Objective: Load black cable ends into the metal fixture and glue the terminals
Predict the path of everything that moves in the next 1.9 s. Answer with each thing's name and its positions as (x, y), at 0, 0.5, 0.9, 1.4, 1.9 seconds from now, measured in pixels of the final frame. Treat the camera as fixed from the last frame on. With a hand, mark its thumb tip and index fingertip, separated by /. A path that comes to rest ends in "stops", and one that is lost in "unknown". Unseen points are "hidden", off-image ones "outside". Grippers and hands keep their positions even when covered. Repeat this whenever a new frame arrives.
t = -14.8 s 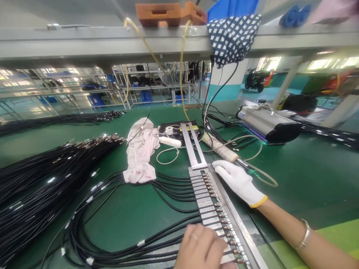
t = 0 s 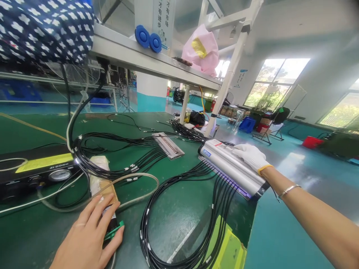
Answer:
looped black cable bundle: (115, 155) (115, 155) (115, 155) (115, 155) (121, 163)
left hand: (121, 225)/(119, 203) (122, 224)/(120, 203) (124, 223)/(121, 202) (123, 230)/(126, 208) (127, 229)/(126, 210)

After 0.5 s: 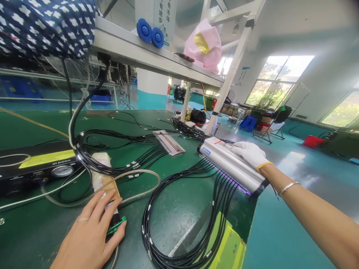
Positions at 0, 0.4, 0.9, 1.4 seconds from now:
looped black cable bundle: (117, 153) (117, 153) (117, 153) (124, 159)
left hand: (125, 219)/(122, 198) (126, 218)/(124, 197) (126, 224)/(128, 204) (130, 223)/(128, 206)

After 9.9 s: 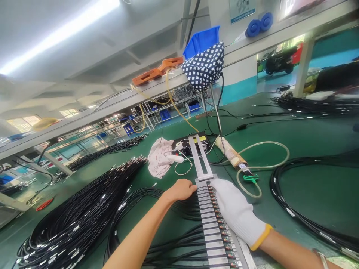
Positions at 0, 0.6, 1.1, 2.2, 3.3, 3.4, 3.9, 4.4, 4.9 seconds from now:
looped black cable bundle: (151, 228) (153, 228) (150, 230) (149, 237) (150, 246) (150, 243) (150, 244) (151, 244) (149, 249)
left hand: (197, 185)/(191, 196) (202, 182)/(190, 196) (196, 183)/(189, 195) (197, 190)/(192, 206) (196, 198)/(190, 215) (195, 198)/(191, 216) (200, 210)/(196, 223) (199, 207)/(191, 223) (204, 220)/(201, 236)

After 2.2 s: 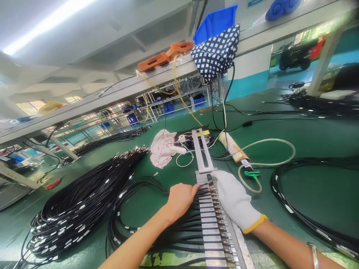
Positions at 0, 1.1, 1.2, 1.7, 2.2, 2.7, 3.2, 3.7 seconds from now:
looped black cable bundle: (149, 220) (149, 228) (149, 226) (150, 226) (150, 227) (149, 231) (149, 229) (146, 236)
left hand: (196, 181)/(190, 195) (195, 188)/(188, 204) (194, 188)/(189, 205) (198, 199)/(194, 211) (197, 197)/(189, 210) (202, 209)/(198, 223) (199, 208)/(191, 228) (205, 226)/(202, 240)

